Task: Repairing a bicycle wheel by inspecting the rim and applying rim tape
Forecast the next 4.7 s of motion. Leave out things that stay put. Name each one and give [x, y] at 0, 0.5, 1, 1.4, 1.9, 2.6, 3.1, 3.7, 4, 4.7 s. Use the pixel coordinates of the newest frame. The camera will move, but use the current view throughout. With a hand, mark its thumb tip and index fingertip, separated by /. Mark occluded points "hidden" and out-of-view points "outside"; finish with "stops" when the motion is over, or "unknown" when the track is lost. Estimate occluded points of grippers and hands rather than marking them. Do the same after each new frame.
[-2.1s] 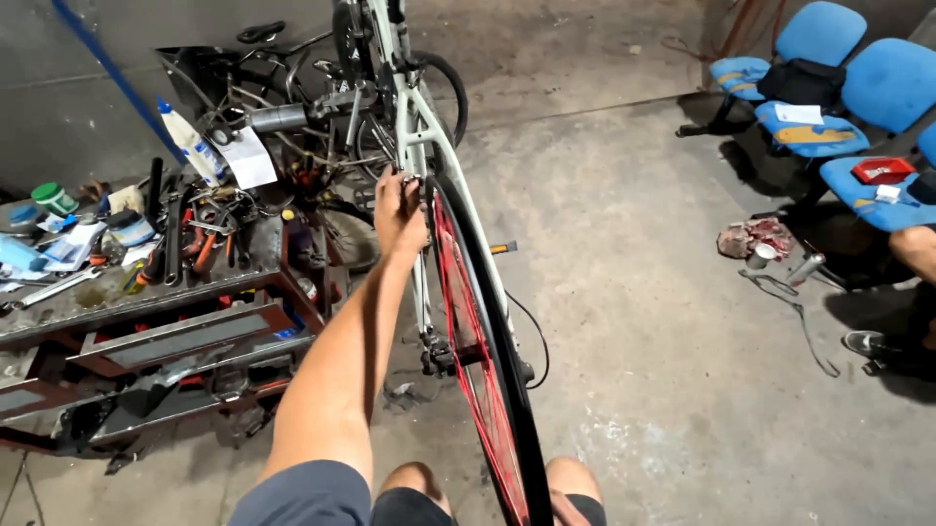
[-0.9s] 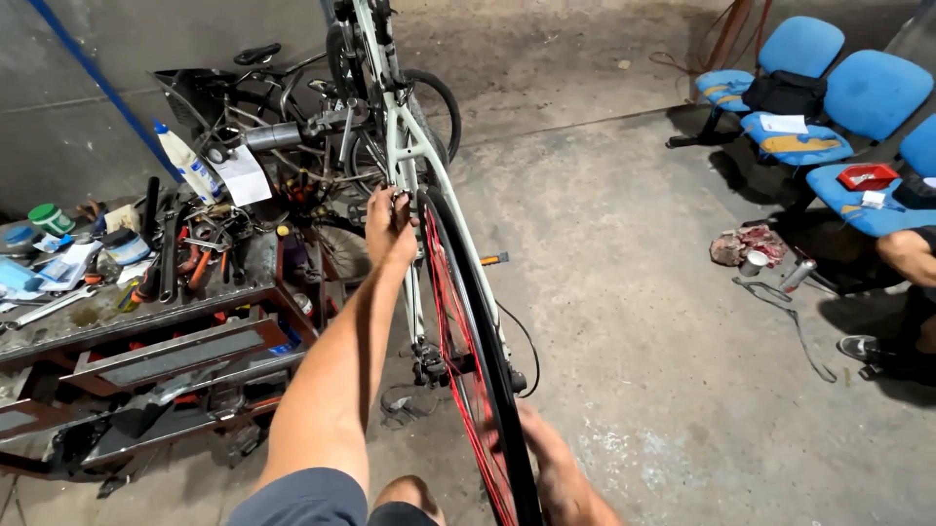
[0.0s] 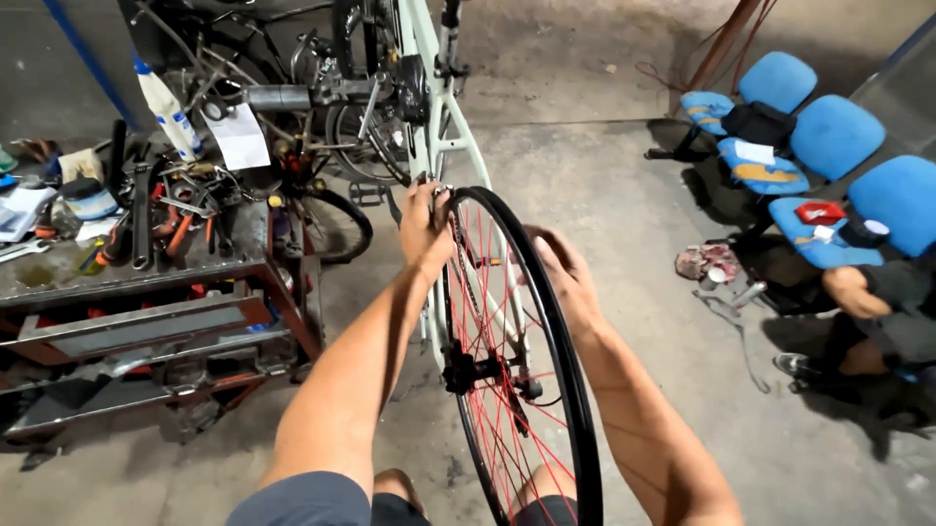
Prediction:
black bicycle wheel with red spokes: [505, 368] [499, 362] [485, 397] [476, 394] [474, 369] [473, 370] [465, 373] [490, 387] [516, 388] [489, 379]
small round metal spoke wrench: [439, 191] [395, 206] [372, 331] [440, 344] [521, 380] [526, 386] [544, 386] [536, 392] [529, 392] [435, 379]
left hand: [441, 191]/[441, 189] [411, 211]/[406, 202] [348, 316]/[359, 323] [442, 356]/[437, 346] [539, 408]/[521, 381] [544, 408]/[522, 375] [558, 410]/[540, 375] [544, 418]/[540, 398] [541, 417]/[535, 396] [445, 400]/[437, 384]
right hand: [535, 245]/[520, 231] [510, 227]/[483, 224] [533, 321]/[515, 282] [532, 418]/[554, 345] [554, 427]/[570, 367] [546, 429]/[563, 368] [534, 429]/[558, 360] [573, 478]/[574, 379] outside/[551, 433] [546, 439]/[523, 424]

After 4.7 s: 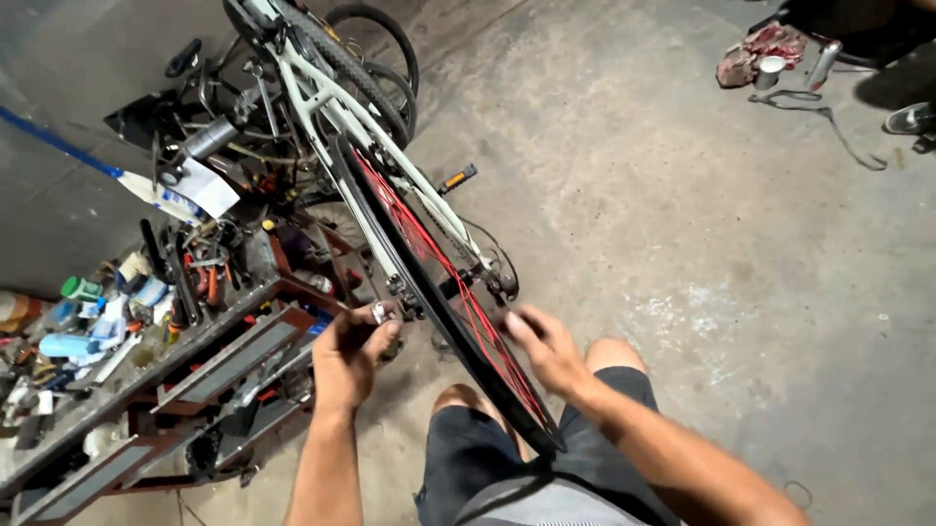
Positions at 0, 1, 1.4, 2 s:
black bicycle wheel with red spokes: [442, 292] [427, 293] [415, 292] [497, 282]
small round metal spoke wrench: [382, 313] [341, 329] [358, 345] [459, 425]
left hand: [397, 326]/[388, 316] [358, 330]/[346, 336] [377, 351]/[365, 357] [470, 429]/[460, 424]
right hand: [510, 322]/[496, 317] [437, 309]/[436, 280] [419, 287]/[425, 260] [478, 360]/[486, 348]

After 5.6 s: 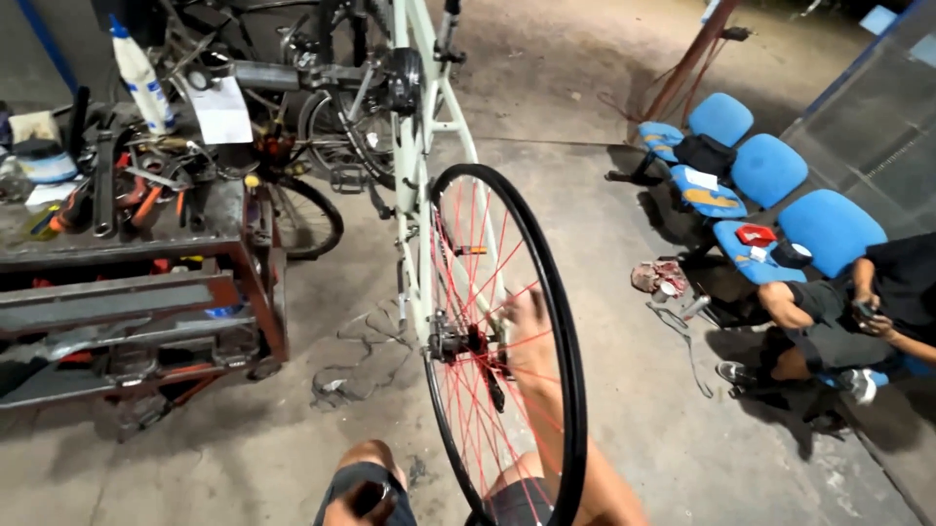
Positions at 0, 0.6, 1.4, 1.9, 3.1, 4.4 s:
left hand: [395, 497]/[383, 483] [397, 499]/[386, 491] [393, 496]/[382, 484] [386, 489]/[375, 487] [394, 506]/[379, 504] [391, 506]/[376, 497]
right hand: [519, 290]/[516, 295] [500, 276]/[479, 320] [509, 274]/[474, 305] [533, 295]/[510, 301] [521, 300]/[492, 348] [521, 267]/[464, 283]

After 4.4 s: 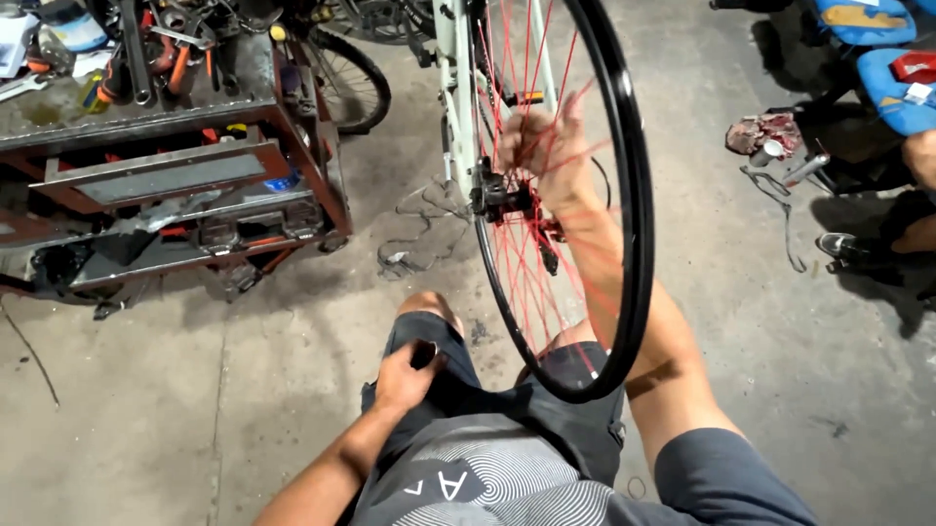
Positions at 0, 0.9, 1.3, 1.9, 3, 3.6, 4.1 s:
right hand: [582, 98]/[511, 125] [581, 98]/[527, 111] [580, 129]/[503, 147] [589, 166]/[549, 158] [558, 123]/[518, 158] [556, 162]/[514, 179] [565, 163]/[563, 161]

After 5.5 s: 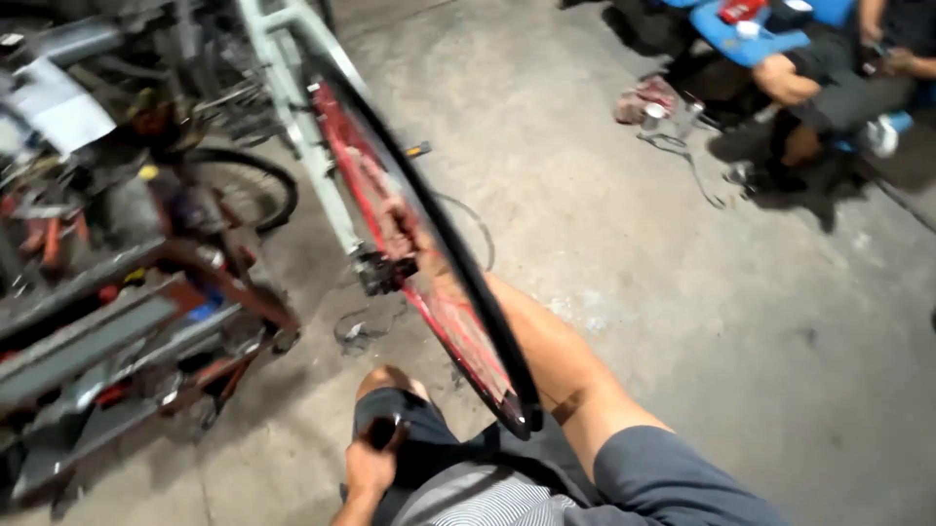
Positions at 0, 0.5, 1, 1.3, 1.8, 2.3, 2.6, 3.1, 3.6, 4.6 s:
black bicycle wheel with red spokes: [424, 260] [421, 252] [411, 244] [420, 245] [424, 239] [424, 239] [420, 238] [424, 235] [444, 241] [441, 238]
right hand: [366, 220]/[341, 236] [430, 204]/[387, 232] [405, 161]/[368, 192] [450, 263]/[394, 254] [436, 177]/[408, 230] [446, 188]/[398, 230] [417, 147]/[367, 208] [431, 185]/[392, 220] [454, 221]/[459, 172] [465, 195]/[419, 184]

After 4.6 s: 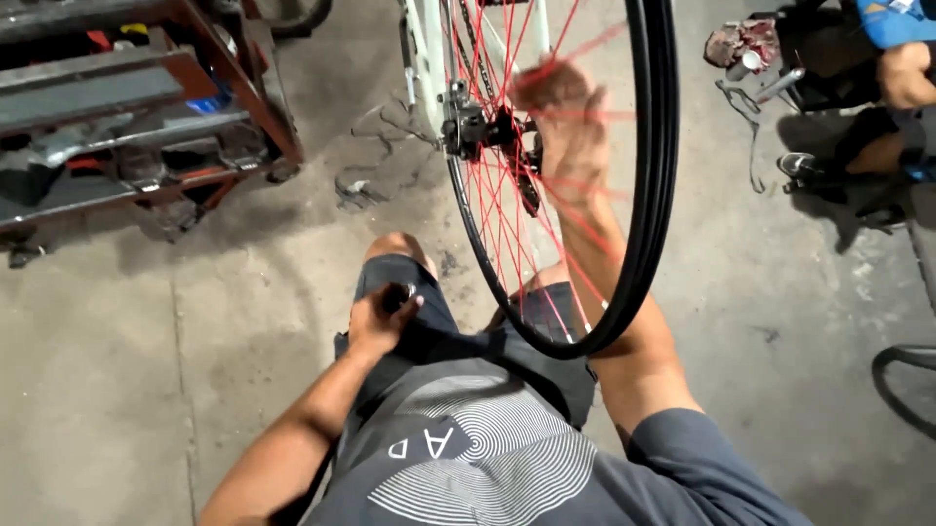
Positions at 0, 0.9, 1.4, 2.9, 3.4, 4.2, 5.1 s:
black bicycle wheel with red spokes: [548, 134] [558, 136] [569, 179] [544, 146] [540, 124] [549, 124] [504, 101]
small round metal spoke wrench: [407, 292] [404, 290] [411, 299] [403, 294] [399, 292] [572, 156] [594, 113]
left hand: [419, 298]/[408, 300] [418, 296]/[405, 295] [420, 310]/[408, 302] [415, 302]/[404, 299] [414, 297]/[403, 296] [596, 184]/[569, 138] [618, 140]/[598, 87]
right hand: [603, 92]/[551, 56] outside/[532, 25] [518, 227]/[522, 206] [630, 149]/[530, 165] [524, 165]/[512, 125] [594, 237]/[619, 122] [619, 206]/[645, 137]

